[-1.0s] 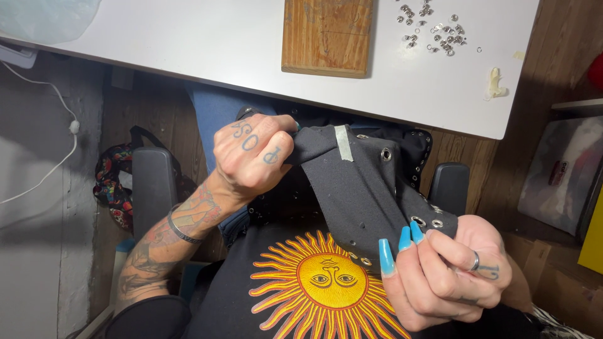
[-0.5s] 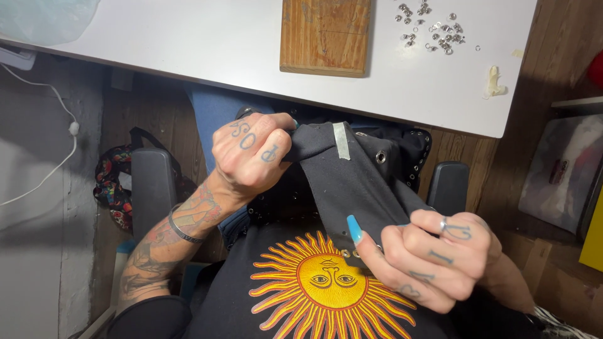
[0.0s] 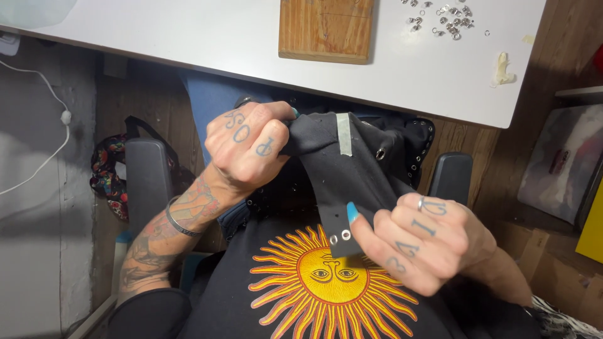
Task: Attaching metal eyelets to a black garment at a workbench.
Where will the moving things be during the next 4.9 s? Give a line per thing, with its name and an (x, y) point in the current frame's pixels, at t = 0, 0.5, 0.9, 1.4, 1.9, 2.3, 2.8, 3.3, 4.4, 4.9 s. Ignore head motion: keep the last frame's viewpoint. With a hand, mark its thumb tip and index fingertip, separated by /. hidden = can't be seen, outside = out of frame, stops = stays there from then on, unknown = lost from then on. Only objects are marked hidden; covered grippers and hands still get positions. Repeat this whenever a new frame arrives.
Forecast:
black garment with metal eyelets: (353, 174) (352, 174) (358, 180) (374, 157) (369, 136) (339, 139) (342, 124) (338, 152) (338, 94) (334, 108)
left hand: (264, 121)/(274, 139) (296, 142)/(300, 131) (314, 186)/(294, 165) (330, 197)/(343, 194) (327, 185)/(334, 181) (328, 136)/(339, 140) (322, 98)/(311, 109) (320, 124)/(312, 124) (294, 26)/(283, 41) (270, 82)/(272, 72)
right hand: (361, 223)/(357, 216) (389, 200)/(390, 200) (399, 152)/(402, 164) (405, 71)/(403, 71) (379, 42)/(370, 47) (359, 113)/(348, 98) (392, 79)/(379, 60) (363, 122)/(349, 104) (403, 20)/outside (404, 48)/(453, 4)

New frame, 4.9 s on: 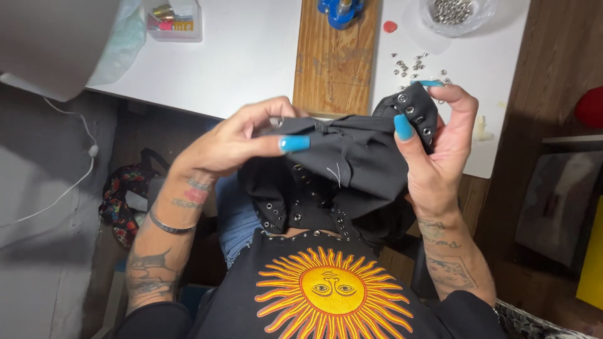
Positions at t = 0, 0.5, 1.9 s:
black garment with metal eyelets: (344, 165) outside (314, 131)
left hand: (294, 144)/(295, 135) outside (290, 109)/(291, 118)
right hand: (398, 123)/(434, 95) outside (363, 146)/(359, 150)

